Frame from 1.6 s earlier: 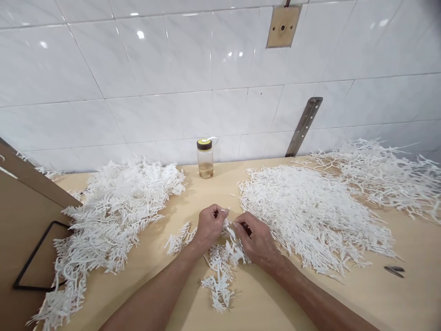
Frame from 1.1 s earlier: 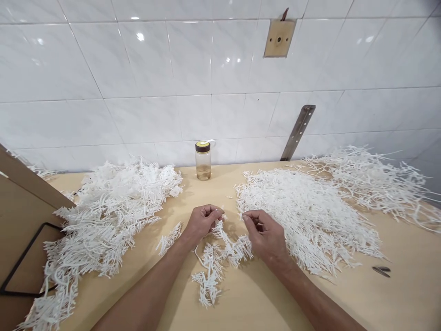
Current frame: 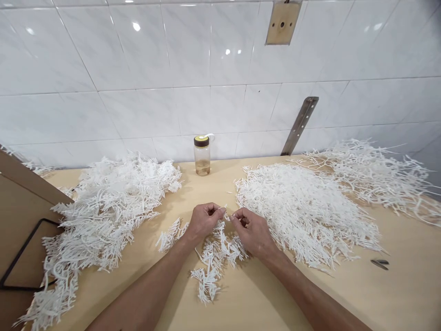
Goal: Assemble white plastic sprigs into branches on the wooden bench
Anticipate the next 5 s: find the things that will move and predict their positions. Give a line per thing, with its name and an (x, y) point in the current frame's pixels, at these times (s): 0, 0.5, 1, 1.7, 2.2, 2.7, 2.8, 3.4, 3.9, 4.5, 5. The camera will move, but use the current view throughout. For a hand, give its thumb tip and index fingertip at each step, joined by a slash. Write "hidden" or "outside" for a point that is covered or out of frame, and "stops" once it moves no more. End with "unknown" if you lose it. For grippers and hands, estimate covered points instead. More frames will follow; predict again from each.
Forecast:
left hand: (227, 209)/(223, 219) (228, 209)/(223, 219) (227, 209)/(222, 219) (228, 211)/(223, 219) (227, 209)/(222, 218) (225, 208)/(220, 218) (225, 208)/(220, 217) (222, 205)/(217, 215) (229, 213)/(226, 221) (220, 202)/(214, 212) (226, 205)/(223, 217)
right hand: (232, 217)/(234, 224) (234, 216)/(238, 225) (234, 216)/(238, 225) (231, 218)/(234, 229) (229, 220)/(230, 225) (232, 219)/(234, 227) (231, 218)/(234, 226) (236, 217)/(243, 223) (228, 221)/(229, 222) (235, 222)/(234, 227) (294, 196)/(295, 186)

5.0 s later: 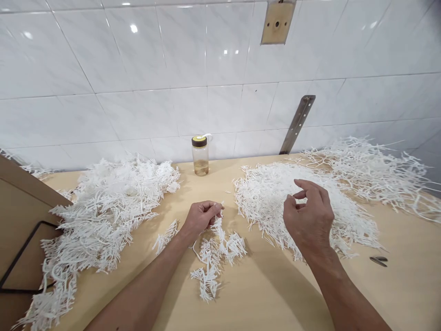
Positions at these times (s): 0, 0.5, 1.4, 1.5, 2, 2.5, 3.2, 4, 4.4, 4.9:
white plastic branch with sprigs: (212, 250) (214, 255) (216, 256) (216, 256) (214, 255) (212, 255) (211, 258) (214, 257) (216, 257) (218, 265)
left hand: (224, 205)/(221, 217) (229, 211)/(228, 218) (234, 224)/(226, 223) (232, 223)/(225, 221) (230, 220)/(222, 219) (226, 219)/(219, 219) (230, 212)/(220, 222) (229, 212)/(223, 209) (231, 213)/(231, 220) (237, 224)/(230, 227)
right hand: (292, 195)/(292, 184) (229, 219)/(228, 220) (234, 211)/(234, 218) (234, 211)/(235, 220) (233, 211)/(236, 222) (233, 214)/(234, 214) (236, 213)/(235, 215) (237, 213)/(236, 219) (241, 208)/(243, 218) (240, 209)/(245, 221)

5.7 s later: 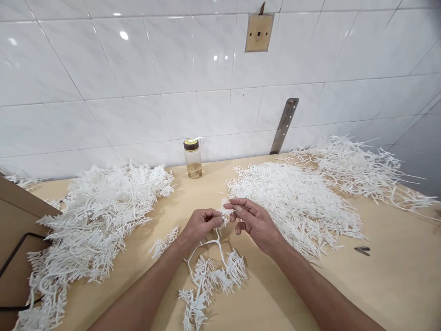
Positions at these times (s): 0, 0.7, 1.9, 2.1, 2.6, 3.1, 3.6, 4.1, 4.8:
white plastic branch with sprigs: (210, 266) (213, 264) (218, 259) (219, 259) (220, 247) (220, 237) stops
left hand: (227, 220)/(223, 224) (224, 217)/(218, 223) (224, 212)/(220, 217) (224, 211)/(221, 218) (222, 210)/(219, 220) (221, 209)/(222, 219) stops
right hand: (237, 208)/(232, 203) (223, 216)/(224, 222) (225, 218)/(226, 224) (224, 217)/(226, 226) (225, 213)/(228, 223) (223, 212)/(225, 223) (221, 214)/(225, 226) stops

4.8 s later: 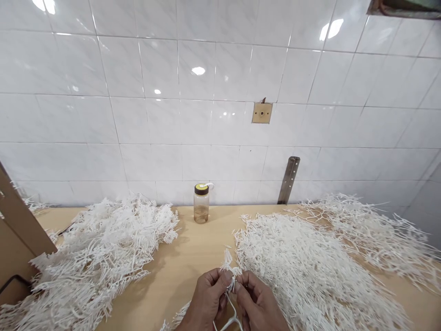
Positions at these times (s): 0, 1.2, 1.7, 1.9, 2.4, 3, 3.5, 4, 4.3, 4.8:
white plastic branch with sprigs: (232, 313) outside outside outside outside outside outside outside outside outside
left hand: (230, 270)/(230, 287) (234, 271)/(227, 282) (240, 275)/(232, 284) (240, 275)/(231, 286) (241, 275)/(232, 284) (239, 276)/(233, 287) (242, 280)/(233, 289) (243, 279)/(235, 292) (233, 270)/(230, 283) (238, 275)/(233, 287)
right hand: (232, 280)/(234, 295) (241, 284)/(244, 289) (238, 281)/(241, 294) (240, 280)/(242, 293) (240, 279)/(243, 295) (239, 282)/(242, 297) (243, 289)/(243, 297) (257, 280)/(254, 282) (275, 267)/(274, 267) (240, 283)/(237, 289)

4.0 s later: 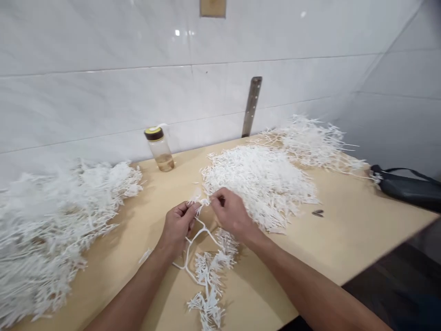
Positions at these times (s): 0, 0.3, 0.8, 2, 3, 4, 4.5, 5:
white plastic branch with sprigs: (208, 260) (201, 253) (202, 256) (204, 259) (196, 252) (197, 257) (197, 263) (199, 268)
left hand: (199, 204)/(196, 215) (189, 200)/(191, 210) (195, 203)/(194, 213) (199, 207)/(197, 212) (177, 203)/(176, 209) (193, 207)/(189, 216) (201, 209)/(196, 218) (201, 214)/(191, 224)
right hand: (214, 201)/(212, 203) (227, 187)/(227, 187) (197, 208)/(197, 213) (200, 211)/(204, 215) (233, 181)/(236, 183) (198, 205)/(199, 213) (205, 205)/(205, 212) (217, 193)/(216, 199)

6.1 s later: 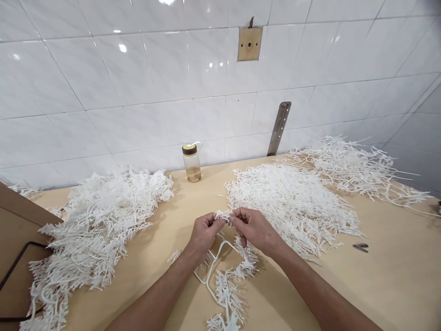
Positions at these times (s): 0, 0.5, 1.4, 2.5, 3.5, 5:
left hand: (229, 218)/(226, 226) (230, 221)/(226, 229) (228, 219)/(222, 228) (225, 216)/(222, 227) (223, 225)/(229, 231) (230, 226)/(228, 235)
right hand: (231, 219)/(231, 224) (249, 207)/(248, 210) (231, 218)/(228, 220) (263, 195)/(266, 197) (234, 215)/(237, 225) (235, 216)/(233, 219)

